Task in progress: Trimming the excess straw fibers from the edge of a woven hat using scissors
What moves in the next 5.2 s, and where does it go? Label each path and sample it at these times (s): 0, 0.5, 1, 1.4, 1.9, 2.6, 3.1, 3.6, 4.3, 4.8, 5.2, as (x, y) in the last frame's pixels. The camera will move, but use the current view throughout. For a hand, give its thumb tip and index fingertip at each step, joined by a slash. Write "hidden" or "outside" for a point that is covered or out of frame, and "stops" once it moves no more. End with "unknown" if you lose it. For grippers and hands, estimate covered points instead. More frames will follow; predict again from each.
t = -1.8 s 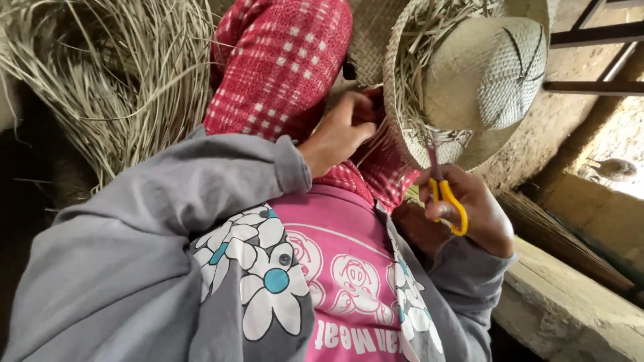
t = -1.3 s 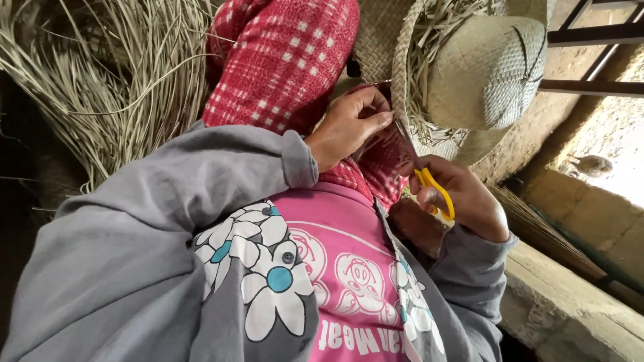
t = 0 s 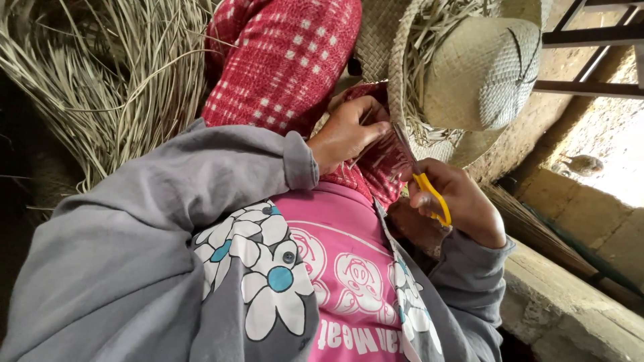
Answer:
yellow-handled scissors: (419, 176) (420, 175) (409, 160) (420, 160) (425, 175) (406, 156) (479, 164) (451, 177) (416, 166) (412, 152) (481, 172)
woven straw hat: (468, 76) (468, 79) (467, 81) (468, 81) (464, 78) (462, 80) (483, 64) (483, 71) (466, 76) stops
left hand: (384, 128)/(384, 120) (386, 133)/(380, 126) (384, 130)/(382, 127) (382, 125)/(384, 124) (382, 127)/(378, 126) (378, 128)/(373, 128) (486, 34)/(487, 35) (369, 124)/(375, 102) (380, 130)/(385, 129) (378, 127)/(378, 130) (433, 102)/(425, 108)
right hand: (408, 204)/(406, 180) (416, 201)/(410, 181) (397, 183)/(397, 168) (407, 176)/(406, 164) (423, 197)/(415, 184) (398, 179)/(397, 168) (456, 187)/(457, 168) (444, 208)/(440, 163) (409, 190)/(405, 165) (410, 171)/(400, 159) (475, 199)/(453, 168)

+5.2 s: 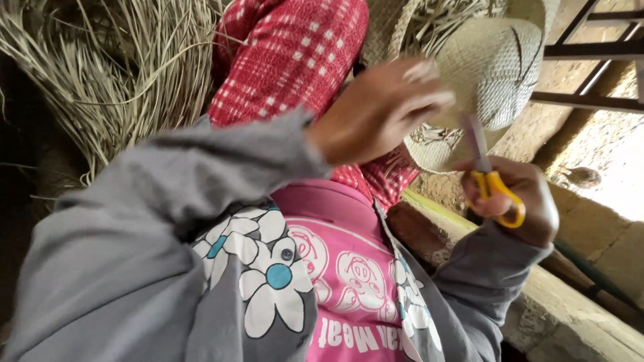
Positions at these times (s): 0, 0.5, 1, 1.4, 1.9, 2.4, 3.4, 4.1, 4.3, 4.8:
yellow-handled scissors: (485, 173) (440, 167) (439, 158) (421, 152) (415, 136) (423, 133) (412, 143) (479, 163) (460, 169) (412, 167)
woven straw hat: (471, 76) (480, 82) (476, 91) (470, 90) (465, 88) stops
left hand: (439, 103)/(431, 109) (410, 117)/(386, 112) (402, 108)/(404, 108) (397, 108)/(396, 108) (396, 113)/(396, 113) (391, 110)/(389, 111) (394, 124)/(391, 120) (464, 57)/(472, 47) (408, 86)/(407, 85) (388, 110)/(385, 112)
right hand: (478, 200)/(457, 169) (415, 174)/(431, 156) (438, 178)/(421, 151) (423, 162)/(407, 155) (418, 138)/(401, 141) (427, 141)/(411, 136) (417, 153)/(400, 148) (490, 188)/(459, 165) (464, 189)/(441, 169) (413, 187)/(404, 173)

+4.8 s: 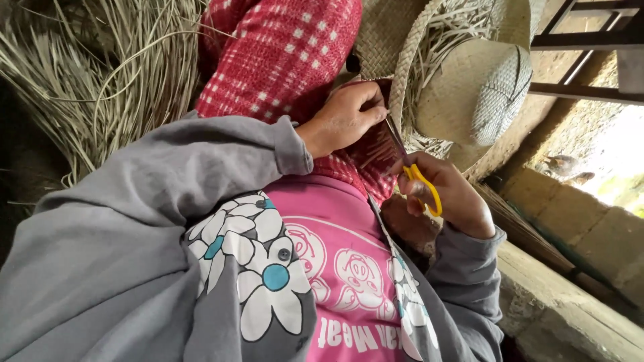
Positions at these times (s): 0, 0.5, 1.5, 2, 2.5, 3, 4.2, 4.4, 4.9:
yellow-handled scissors: (410, 168) (401, 148) (411, 166) (406, 152) (417, 162) (410, 167) (413, 175) (411, 172) (400, 154)
left hand: (385, 110)/(382, 112) (379, 119)/(380, 122) (389, 120)/(387, 115) (385, 122)/(384, 123) (376, 113)/(375, 116) (382, 129)/(379, 130) (380, 128)/(381, 126) (380, 124)/(375, 128) (376, 129)/(379, 130)
right hand: (411, 188)/(401, 173) (400, 164)/(390, 156) (411, 187)/(401, 172) (403, 168)/(394, 159) (411, 185)/(404, 169) (405, 185)/(401, 173) (411, 201)/(405, 183) (407, 199)/(404, 183) (390, 168)/(388, 161)

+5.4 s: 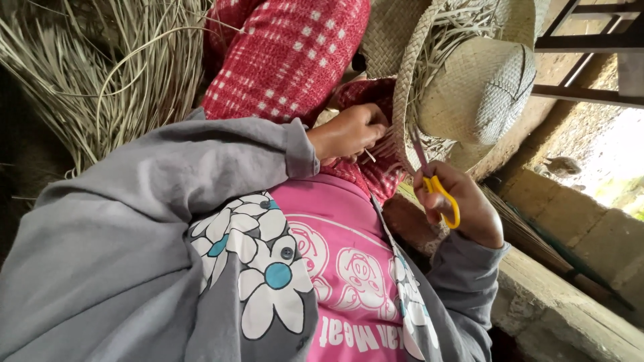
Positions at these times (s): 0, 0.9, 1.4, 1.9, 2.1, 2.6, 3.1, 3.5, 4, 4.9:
yellow-handled scissors: (430, 178) (408, 158) (412, 154) (485, 178) (477, 169) (455, 174) (424, 177) (417, 167) (414, 148) (424, 175)
woven straw hat: (465, 85) (463, 86) (464, 87) (492, 87) (492, 87) (492, 87) (471, 86) stops
left hand: (382, 127)/(385, 127) (384, 130)/(386, 136) (380, 135)/(385, 143) (489, 79)/(479, 35) (491, 111)/(498, 85) (468, 158)/(482, 142) (394, 125)/(394, 116) (392, 126)/(389, 125) (392, 143)/(391, 144) (389, 134)/(387, 130)
right hand: (425, 202)/(416, 182) (399, 176)/(397, 165) (409, 167)/(402, 167) (474, 201)/(462, 177) (457, 193)/(454, 163) (432, 227)/(430, 164) (432, 205)/(418, 165) (416, 187)/(411, 161) (414, 160)/(410, 144) (424, 197)/(413, 172)

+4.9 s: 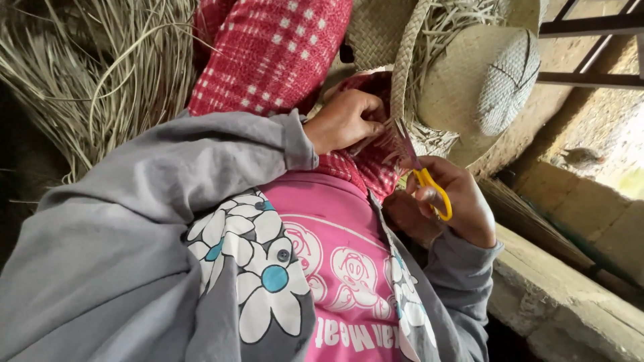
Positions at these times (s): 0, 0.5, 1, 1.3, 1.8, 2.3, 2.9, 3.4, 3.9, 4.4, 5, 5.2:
yellow-handled scissors: (420, 171) (410, 154) (410, 148) (420, 172) (416, 164) (412, 150) (420, 174) (412, 161) (466, 167) (463, 190) (416, 168) (413, 163)
woven straw hat: (467, 79) (463, 79) (462, 79) (461, 79) (464, 78) (462, 76) (461, 79) (462, 79) (469, 75) (490, 73) (470, 75) (469, 76)
left hand: (384, 130)/(383, 126) (383, 130)/(385, 133) (381, 134)/(384, 133) (373, 119)/(383, 114) (383, 124)/(386, 124) (383, 137)/(384, 138) (386, 128)/(380, 132) (386, 131)/(382, 135) (495, 56)/(486, 68) (401, 117)/(389, 124) (389, 128)/(388, 133) (388, 126)/(387, 129)
right hand: (420, 193)/(410, 168) (410, 174)/(401, 153) (412, 162)/(399, 143) (423, 200)/(406, 171) (416, 187)/(404, 170) (407, 169)/(402, 155) (416, 200)/(411, 184) (407, 182)/(401, 171) (474, 191)/(449, 170) (457, 215)/(445, 191) (408, 192)/(404, 171) (410, 186)/(401, 166)

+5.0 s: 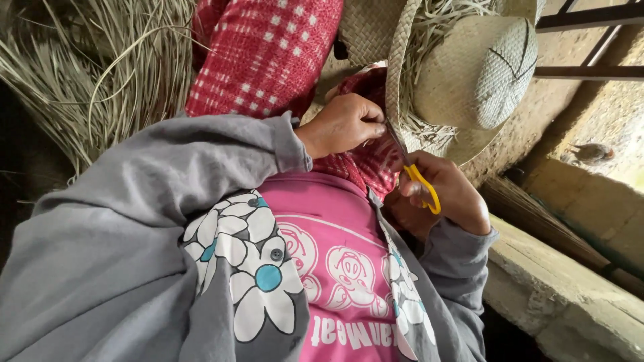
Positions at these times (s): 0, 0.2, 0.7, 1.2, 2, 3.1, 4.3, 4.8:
yellow-handled scissors: (411, 168) (408, 163) (408, 165) (398, 144) (426, 165) (403, 153) (406, 132) (404, 151)
woven straw hat: (462, 72) (461, 73) (455, 76) (453, 75) (463, 69) (455, 77) (455, 75) (448, 74)
left hand: (382, 129)/(381, 134) (381, 126)/(380, 130) (378, 121)/(379, 127) (382, 123)/(380, 127) (368, 93)/(359, 106) (380, 99)/(379, 100) (376, 120)/(375, 117) (371, 108)/(365, 107)
right hand: (403, 192)/(399, 171) (404, 186)/(397, 166) (404, 192)/(398, 170) (398, 160)/(387, 152) (409, 166)/(423, 156) (404, 172)/(389, 156) (394, 144)/(394, 142) (404, 167)/(393, 157)

